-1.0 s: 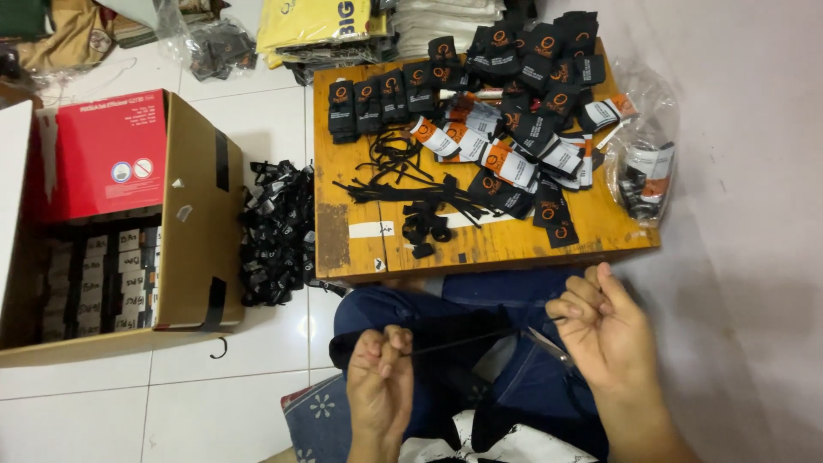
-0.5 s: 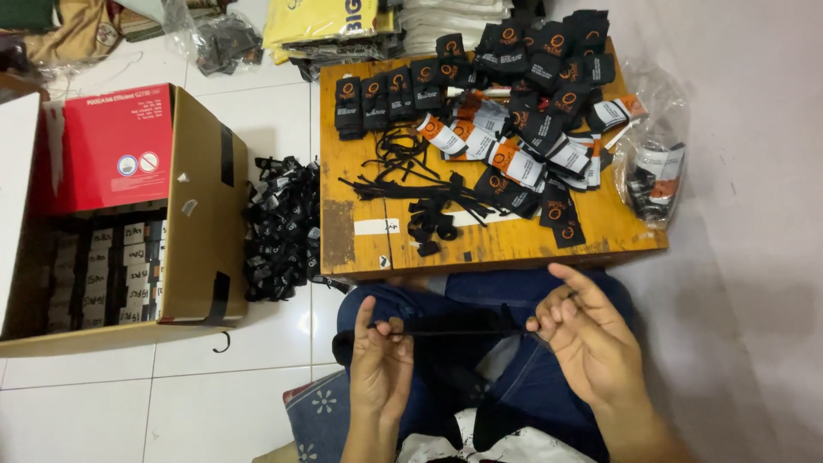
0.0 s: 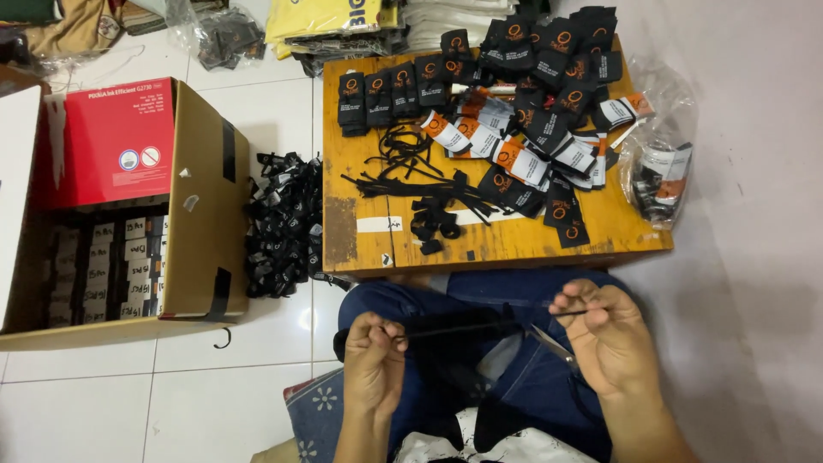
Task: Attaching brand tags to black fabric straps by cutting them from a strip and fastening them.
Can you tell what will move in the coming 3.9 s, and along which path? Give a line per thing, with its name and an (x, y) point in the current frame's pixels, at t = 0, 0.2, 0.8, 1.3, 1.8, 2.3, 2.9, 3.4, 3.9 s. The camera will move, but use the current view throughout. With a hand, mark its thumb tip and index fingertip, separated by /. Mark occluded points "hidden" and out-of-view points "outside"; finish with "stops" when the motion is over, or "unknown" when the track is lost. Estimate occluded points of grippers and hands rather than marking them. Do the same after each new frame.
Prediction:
black fabric loop strip: (478, 325) (479, 320) (516, 326) (494, 302) (426, 179) hidden hidden hidden hidden
black fabric loop strip: (450, 230) (450, 230) (450, 230) (450, 230) (450, 230) (445, 228) (485, 353) (482, 350) (477, 343)
left hand: (380, 332)/(379, 319) (392, 332)/(380, 310) (433, 358)/(441, 355) (394, 312)/(397, 309) (348, 166)/(346, 145) (416, 271)/(418, 264) (484, 354)/(488, 342) (478, 362)/(480, 351) (472, 349)/(464, 345)
right hand: (598, 316)/(593, 307) (593, 311)/(597, 302) (601, 296)/(623, 284) (596, 304)/(620, 290) (492, 209)/(510, 179) (458, 236)/(459, 229) (483, 357)/(500, 350) (490, 351)/(480, 331) (488, 356)/(504, 351)

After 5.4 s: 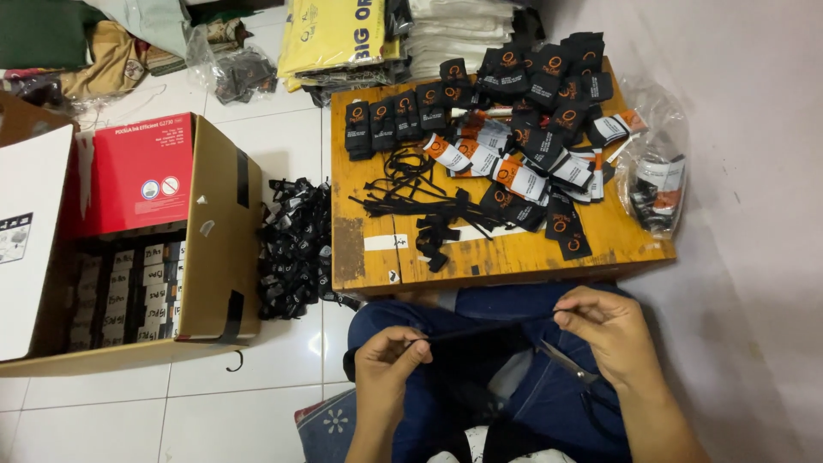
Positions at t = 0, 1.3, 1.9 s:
black fabric loop strip: (491, 328) (546, 345) (540, 347)
left hand: (427, 346)/(422, 339) (477, 408)/(487, 397) (485, 423)/(484, 424)
right hand: (559, 323)/(561, 310) (618, 285)/(618, 280) (607, 260)/(606, 256)

